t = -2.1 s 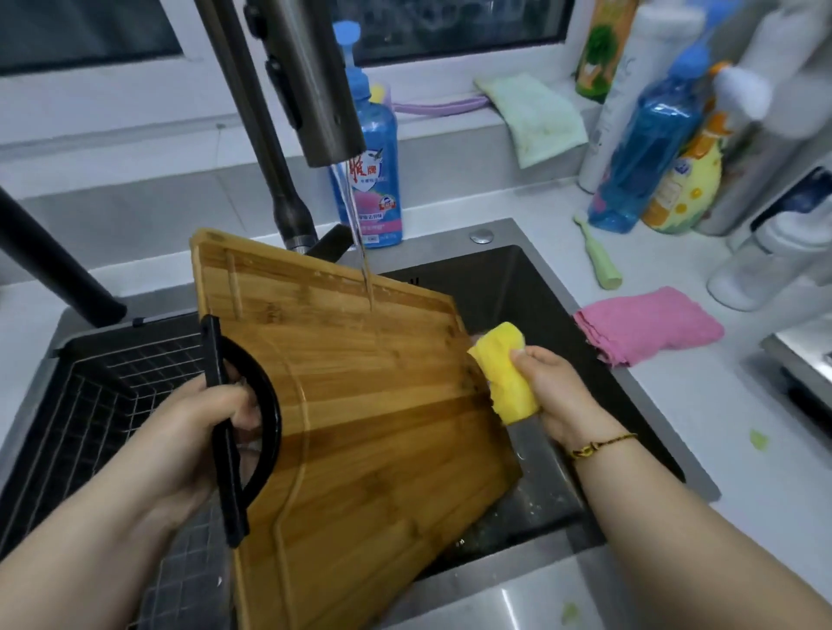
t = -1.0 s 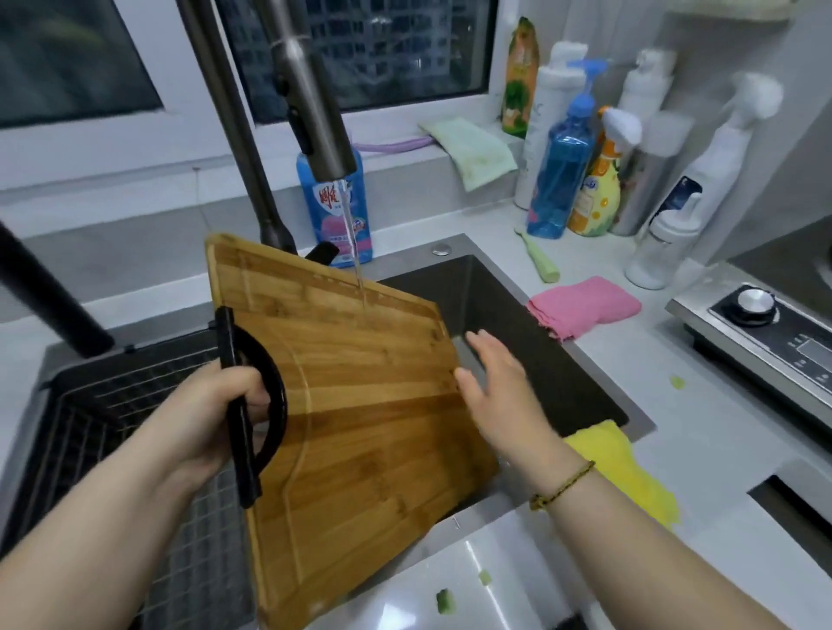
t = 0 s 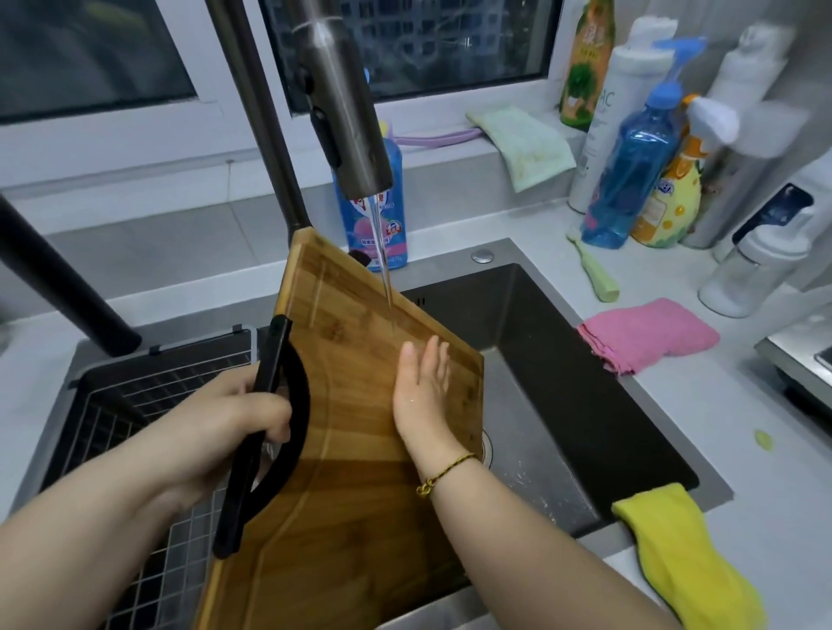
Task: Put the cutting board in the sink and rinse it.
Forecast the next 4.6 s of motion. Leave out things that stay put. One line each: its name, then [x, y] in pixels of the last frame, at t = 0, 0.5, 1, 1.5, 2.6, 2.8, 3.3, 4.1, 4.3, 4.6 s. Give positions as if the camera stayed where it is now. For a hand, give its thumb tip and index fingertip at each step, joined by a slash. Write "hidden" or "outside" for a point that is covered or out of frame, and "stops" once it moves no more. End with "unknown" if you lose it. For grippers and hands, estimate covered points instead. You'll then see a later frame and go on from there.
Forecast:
bamboo cutting board with black handle: [364, 455] [345, 445] [330, 392] [361, 400] [353, 441] [344, 440] [338, 460] [416, 360] [458, 346] [496, 364]
left hand: [280, 460]/[282, 413] [209, 539]/[250, 438] [172, 492]/[180, 420] [166, 482]/[252, 398] [185, 454]/[192, 471] [180, 441]/[193, 456] [158, 445]/[169, 455] [236, 363]/[249, 367] [276, 378]/[286, 380] [303, 398]/[321, 395]
right hand: [403, 339]/[428, 322] [460, 351]/[470, 355] [496, 322]/[481, 332] [514, 330]/[514, 348] [526, 382]/[520, 388] [501, 341]/[509, 359] [505, 373]/[508, 390] [562, 288]/[569, 318] [597, 272]/[619, 292] [624, 277]/[650, 296]

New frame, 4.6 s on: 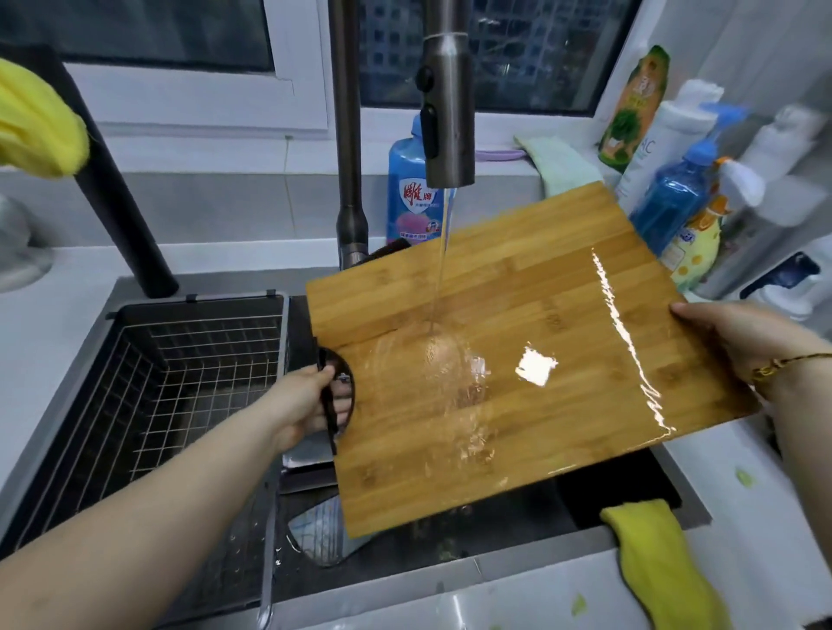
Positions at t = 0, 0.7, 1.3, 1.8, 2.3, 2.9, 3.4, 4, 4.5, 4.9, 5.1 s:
bamboo cutting board with black handle: [520, 364] [442, 399] [238, 440] outside outside outside [23, 462] [46, 466] [75, 473] [79, 451] [99, 447]
left hand: [336, 364]/[352, 365] [263, 341]/[278, 355] outside unknown
right hand: [648, 306]/[668, 326] [583, 367]/[583, 377] [425, 417]/[422, 411] [310, 432]/[285, 427] [291, 426]/[286, 409] [262, 447]/[271, 421] [256, 444]/[267, 415] [262, 445]/[270, 415] [258, 445]/[263, 413] stops

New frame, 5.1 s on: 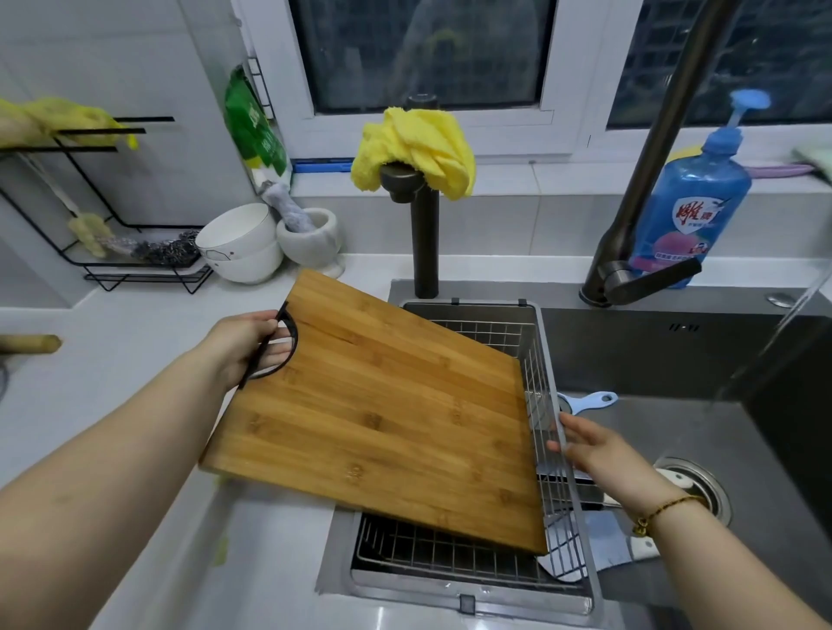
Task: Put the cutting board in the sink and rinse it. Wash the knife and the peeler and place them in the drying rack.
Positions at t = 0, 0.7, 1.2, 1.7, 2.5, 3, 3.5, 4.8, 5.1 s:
bamboo cutting board with black handle: [387, 416] [381, 411] [476, 411] stops
white-handled cleaver: [667, 485] [667, 485] [667, 485] [667, 485] [619, 438] [723, 448] outside outside outside
left hand: [268, 327]/[278, 317] [305, 315]/[292, 288] [627, 434]/[602, 377] [612, 437]/[574, 379] [597, 439]/[567, 390] [608, 438]/[573, 396] [814, 466]/[820, 499] [738, 462]/[759, 489] [701, 443]/[719, 471]
right hand: [551, 444]/[547, 411] [554, 439]/[538, 414] [721, 488]/[697, 476] [664, 464]/[650, 453] [641, 481]/[619, 457] [730, 485]/[715, 463] [802, 494]/[810, 487] outside outside

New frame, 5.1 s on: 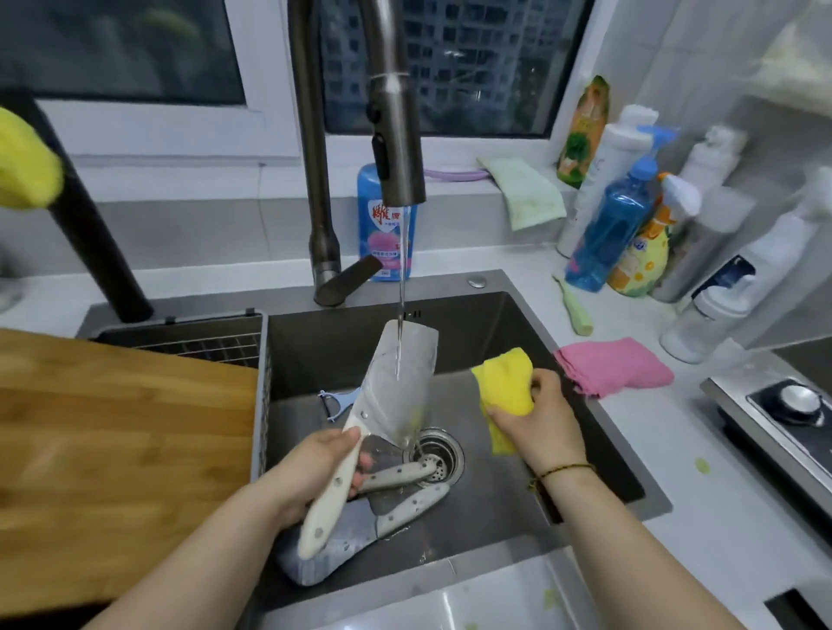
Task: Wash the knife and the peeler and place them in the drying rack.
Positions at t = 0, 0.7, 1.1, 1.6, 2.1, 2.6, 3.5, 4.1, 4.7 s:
yellow and green sponge: [504, 394] [410, 358] [427, 338] [420, 357] [389, 382] [455, 388] [410, 365] [403, 399] [440, 363]
white-handled cleaver: [381, 413] [392, 413] [389, 406] [389, 408] [382, 403] [395, 401] [377, 402] [382, 399] [392, 404]
left hand: [363, 426]/[369, 449] [370, 419]/[374, 441] [371, 418]/[372, 440] [374, 420]/[375, 440] [385, 429]/[382, 436] [386, 442]/[381, 434] [354, 506]/[351, 461] [357, 489]/[348, 452] [355, 504]/[350, 464]
right hand: [487, 401]/[518, 374] [414, 367]/[406, 345] [430, 345]/[426, 334] [424, 359]/[420, 343] [396, 390]/[391, 376] [449, 375]/[451, 365] [415, 358]/[409, 351] [409, 402]/[401, 392] [443, 359]/[438, 347]

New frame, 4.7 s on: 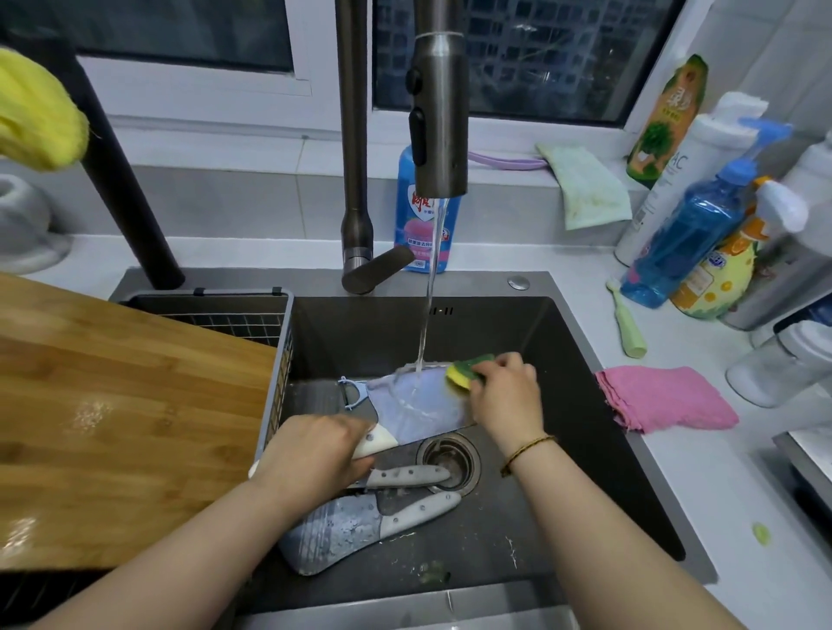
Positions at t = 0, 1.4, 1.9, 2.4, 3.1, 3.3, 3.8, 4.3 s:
yellow and green sponge: [468, 373] [457, 365] [434, 368] [526, 458] [667, 587] stops
white-handled cleaver: [408, 413] [402, 407] [396, 399] [411, 413] [434, 436] [416, 428] [381, 396] [373, 399]
left hand: [356, 515]/[356, 471] [371, 420]/[376, 446] [374, 411]/[384, 433] [380, 437]/[379, 456] [399, 476]/[394, 439] [381, 467]/[382, 428] [321, 502]/[321, 455] [320, 513]/[311, 469]
right hand: [472, 370]/[468, 355] [461, 354]/[460, 341] [433, 366]/[432, 351] [533, 444]/[522, 449] [724, 607]/[711, 569] [579, 497]/[573, 452] [442, 409]/[438, 348] [388, 432]/[371, 371]

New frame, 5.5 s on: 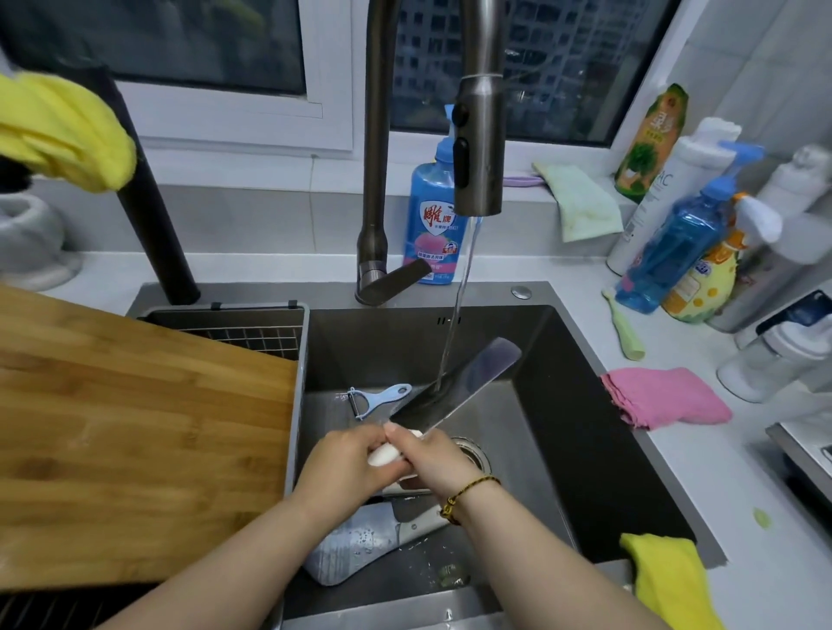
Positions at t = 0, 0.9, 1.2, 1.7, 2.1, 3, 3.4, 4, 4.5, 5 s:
white-handled cleaver: [438, 403] [436, 399] [449, 391] [451, 395] [448, 395] [357, 394] [218, 395] [206, 409] [221, 432] [250, 446]
left hand: [422, 454]/[403, 430] [408, 404]/[425, 408] [464, 462]/[466, 406] [435, 441]/[452, 372] [447, 455]/[468, 386] [379, 470]/[385, 492] [289, 490]/[300, 489] [216, 522]/[211, 513] [213, 524]/[204, 523] [271, 533]/[251, 539]
right hand: [380, 424]/[380, 450] [466, 450]/[471, 446] [485, 429]/[488, 419] [484, 441]/[494, 435] [482, 443]/[496, 445] [370, 414]/[375, 420] [237, 406]/[223, 421] [258, 414]/[256, 399] [299, 404]/[291, 396] [303, 406]/[287, 398]

